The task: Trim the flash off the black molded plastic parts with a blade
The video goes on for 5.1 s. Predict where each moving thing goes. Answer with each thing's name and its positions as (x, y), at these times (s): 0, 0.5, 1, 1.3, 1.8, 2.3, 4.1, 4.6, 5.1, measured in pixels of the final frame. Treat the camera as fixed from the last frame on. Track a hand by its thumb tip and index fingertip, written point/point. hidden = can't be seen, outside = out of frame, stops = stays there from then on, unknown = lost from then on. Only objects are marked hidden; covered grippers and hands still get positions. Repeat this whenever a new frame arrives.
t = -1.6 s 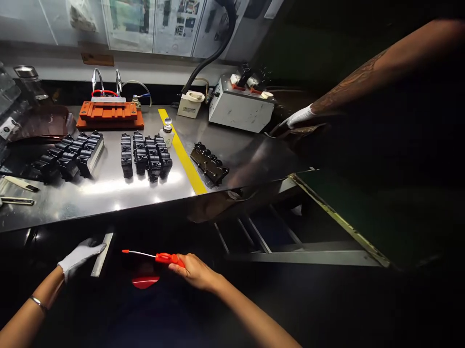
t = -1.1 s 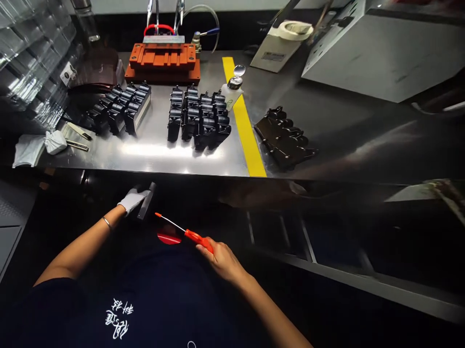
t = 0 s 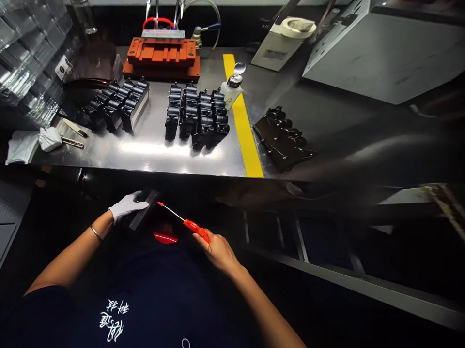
red air blow gun: (194, 228) (220, 227) (205, 238) (202, 239) (202, 237) (201, 236) hidden (182, 228) (194, 230)
black molded plastic part: (143, 210) (134, 222) (151, 234) (151, 234) (158, 201) (155, 193) (161, 109) stops
black molded plastic part: (135, 105) (135, 105) (135, 105) (135, 105) (135, 105) (135, 105) (121, 214) (131, 200) (136, 204)
left hand: (149, 202)/(146, 194) (145, 218)/(149, 210) (155, 230)/(161, 216) (157, 227)/(160, 220) (157, 200)/(149, 182) (154, 187)/(149, 173) (129, 197)/(130, 206) (135, 197)/(134, 193) unknown
right hand: (194, 234)/(197, 241) (218, 234)/(210, 233) (203, 243)/(204, 247) stops

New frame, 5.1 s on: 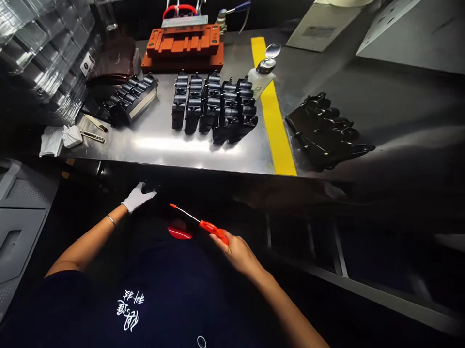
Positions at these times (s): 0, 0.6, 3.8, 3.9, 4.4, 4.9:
red air blow gun: (211, 229) (202, 223) hidden (204, 232) (197, 231) (211, 219)
black molded plastic part: (151, 199) (157, 204) (162, 98) stops
black molded plastic part: (138, 99) (138, 99) (148, 206) (149, 204) (156, 199) (161, 205)

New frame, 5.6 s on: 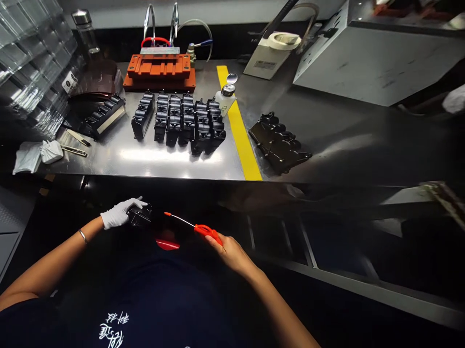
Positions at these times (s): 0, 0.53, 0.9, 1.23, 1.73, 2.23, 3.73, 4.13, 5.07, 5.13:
red air blow gun: (206, 231) (201, 236) (192, 245) (196, 241) (197, 239) (181, 247) (192, 227) (194, 228) (211, 224) (211, 228)
black molded plastic part: (141, 217) (109, 194) (127, 123) (136, 116) stops
black molded plastic part: (104, 116) (104, 116) (104, 116) (113, 166) (123, 222) (134, 221) (143, 217) (142, 218) (145, 226) (144, 225)
left hand: (139, 216)/(143, 208) (118, 182)/(121, 174) (136, 112)/(130, 108) unknown
right hand: (205, 234)/(201, 234) (199, 241)/(201, 248) (192, 250)/(202, 258) (195, 247)/(204, 255) (196, 245)/(204, 253) (181, 248)/(192, 256) (191, 230)/(199, 237) (193, 235)/(199, 241) (211, 230)/(212, 234) (210, 232)/(209, 236)

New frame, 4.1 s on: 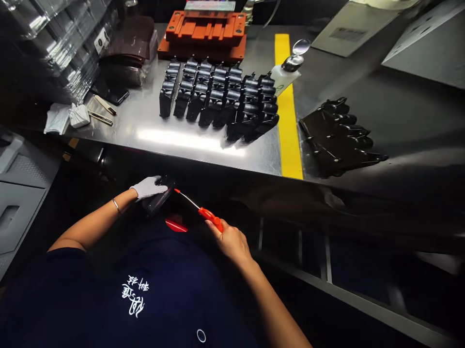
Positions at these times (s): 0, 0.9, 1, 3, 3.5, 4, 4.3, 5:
red air blow gun: (209, 216) (229, 215) (228, 219) (298, 217) (184, 220) (118, 213) (156, 207) (22, 131)
black molded plastic part: (158, 196) (159, 204) (159, 204) (157, 82) stops
left hand: (167, 188)/(164, 181) (155, 206)/(157, 213) (155, 205)/(158, 209) unknown
right hand: (207, 221)/(212, 228) (229, 221)/(226, 225) (227, 222)/(224, 226) (278, 215)/(270, 216) (252, 247)/(252, 250) (203, 209)/(208, 206) (202, 214)/(206, 210) (183, 204)/(184, 208)

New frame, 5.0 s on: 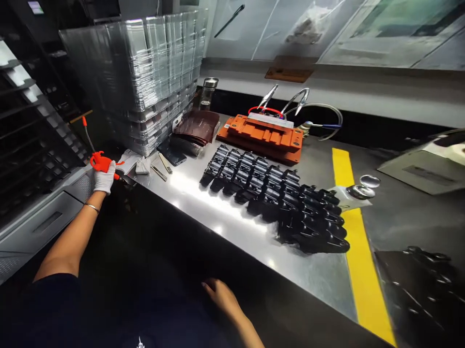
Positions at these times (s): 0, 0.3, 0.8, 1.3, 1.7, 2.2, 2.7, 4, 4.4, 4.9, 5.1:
red air blow gun: (100, 162) (106, 172) stops
amber film strip: hidden hidden hidden hidden hidden hidden (206, 133) (226, 107) (237, 107) (325, 108) (335, 107)
left hand: (112, 164)/(110, 168) (156, 203)/(156, 207) (157, 182)/(168, 187) (171, 176)/(179, 172) (161, 149)/(158, 141) (191, 141)/(196, 133) (190, 143)/(195, 146) (223, 117)/(225, 121) (234, 111)/(234, 119) (189, 119)/(187, 122) (206, 110)/(204, 108)
right hand: (204, 284)/(203, 289) (192, 254)/(189, 259) (222, 146)/(211, 162) (174, 160)/(177, 170) (255, 154)/(253, 164) (337, 123)/(340, 123) (326, 128)/(332, 135) (228, 107)/(223, 111) (241, 106)/(238, 112) (338, 107)/(332, 121) (329, 112)/(317, 119)

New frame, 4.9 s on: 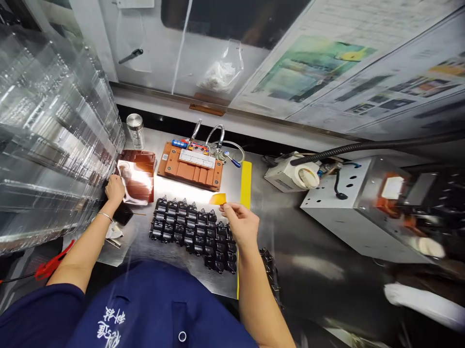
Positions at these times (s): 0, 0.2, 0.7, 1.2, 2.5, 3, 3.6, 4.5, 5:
black molded plastic part: (232, 249) hidden hidden hidden (233, 240) (246, 249) (198, 167) (199, 164) (190, 198)
amber film strip: (218, 199) (222, 204) (202, 170) (203, 161) (200, 160) (200, 160) hidden hidden hidden
left hand: (119, 177)/(119, 176) (133, 173)/(130, 165) (190, 162)/(187, 168) (188, 158)/(182, 161) (177, 165)/(176, 166) (170, 185)/(170, 187) (188, 171)/(193, 170) (187, 159)/(181, 155) (171, 207)/(180, 201)
right hand: (224, 204)/(223, 206) (219, 208)/(213, 208) (221, 171)/(220, 173) (217, 170)/(218, 174) (228, 235)/(233, 233) (242, 252)/(246, 246) (203, 176)/(201, 171) (224, 165)/(227, 161) (210, 207)/(210, 194)

